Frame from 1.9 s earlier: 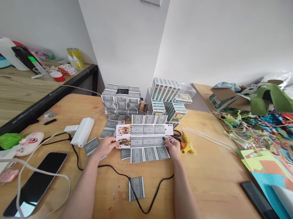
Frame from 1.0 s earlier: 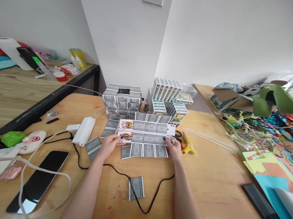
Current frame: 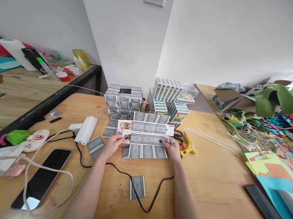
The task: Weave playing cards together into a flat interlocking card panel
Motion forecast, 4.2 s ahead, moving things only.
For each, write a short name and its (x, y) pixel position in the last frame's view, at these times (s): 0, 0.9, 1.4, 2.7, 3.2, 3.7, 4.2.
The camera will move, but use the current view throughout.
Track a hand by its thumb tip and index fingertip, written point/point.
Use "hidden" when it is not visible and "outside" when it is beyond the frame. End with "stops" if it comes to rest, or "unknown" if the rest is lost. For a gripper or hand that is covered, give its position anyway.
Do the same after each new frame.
woven playing card panel: (148, 134) (146, 138) (146, 139) (144, 149) (143, 148) stops
left hand: (128, 139)/(129, 139) (118, 131)/(120, 128) (119, 132)/(119, 129) (126, 137)/(127, 135) (127, 136)/(127, 134) (128, 137)/(129, 135) (126, 138)/(128, 137)

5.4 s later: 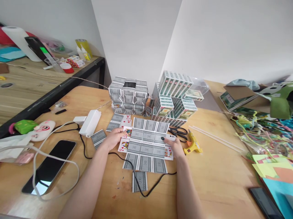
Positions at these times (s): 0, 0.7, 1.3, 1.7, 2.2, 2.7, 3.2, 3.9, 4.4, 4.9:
left hand: (130, 134)/(131, 132) (130, 133)/(131, 131) (131, 135)/(133, 134) (131, 135)/(132, 133) (130, 132)/(129, 133) (131, 133)/(129, 134) (124, 124)/(130, 129) (132, 135)/(132, 132) (132, 134)/(132, 133) (130, 133)/(132, 128)

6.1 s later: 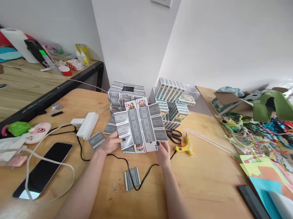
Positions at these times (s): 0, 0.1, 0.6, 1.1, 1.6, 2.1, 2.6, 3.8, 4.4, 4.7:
woven playing card panel: (140, 125) (141, 128) (141, 131) (137, 138) (136, 140) (137, 140) (140, 149) (139, 152) stops
left hand: (126, 140)/(130, 130) (127, 138)/(129, 130) (132, 139)/(130, 133) (125, 142)/(126, 137) (128, 139)/(127, 136) (128, 140)/(128, 135) (130, 133)/(132, 125) (134, 134)/(136, 131) (138, 132)/(138, 131) (138, 134)/(137, 136)
right hand: (157, 143)/(156, 136) (155, 143)/(153, 140) (147, 145)/(147, 144) (163, 155)/(152, 142) (148, 143)/(147, 142) (148, 143)/(147, 142) (156, 149)/(155, 145) (136, 147)/(135, 137) stops

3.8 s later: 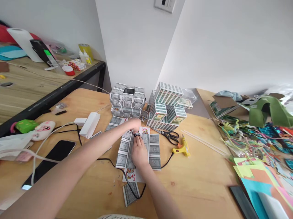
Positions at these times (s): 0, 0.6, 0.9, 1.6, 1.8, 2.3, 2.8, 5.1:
left hand: (133, 135)/(135, 131) (137, 132)/(137, 132) (137, 135)/(136, 136) (135, 142)/(139, 138) (134, 142)/(138, 138) (145, 135)/(146, 127) (144, 136)/(145, 132) unknown

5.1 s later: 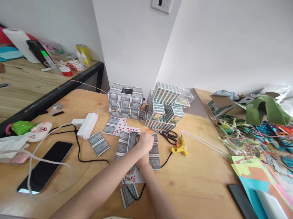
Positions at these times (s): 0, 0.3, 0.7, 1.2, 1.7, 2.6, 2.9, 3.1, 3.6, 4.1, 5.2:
woven playing card panel: (137, 151) (137, 152) (136, 152) (138, 152) (137, 152) (134, 152) (131, 149) (132, 148) (130, 144) stops
right hand: (135, 146)/(135, 138) (138, 146)/(139, 138) (139, 142)/(142, 133) (140, 140)/(141, 135) (138, 140)/(140, 134) (157, 157)/(157, 153) (155, 147)/(151, 145) (158, 142)/(157, 139) (156, 141)/(157, 138) (153, 137)/(151, 136) (145, 143)/(143, 136)

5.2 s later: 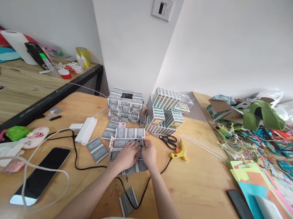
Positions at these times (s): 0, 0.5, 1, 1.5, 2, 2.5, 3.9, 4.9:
right hand: (145, 149)/(143, 141) (142, 150)/(139, 143) (140, 149)/(138, 145) (143, 154)/(140, 145) (141, 153)/(140, 143) (140, 152)/(139, 144) (153, 153)/(154, 145) (140, 164)/(141, 153)

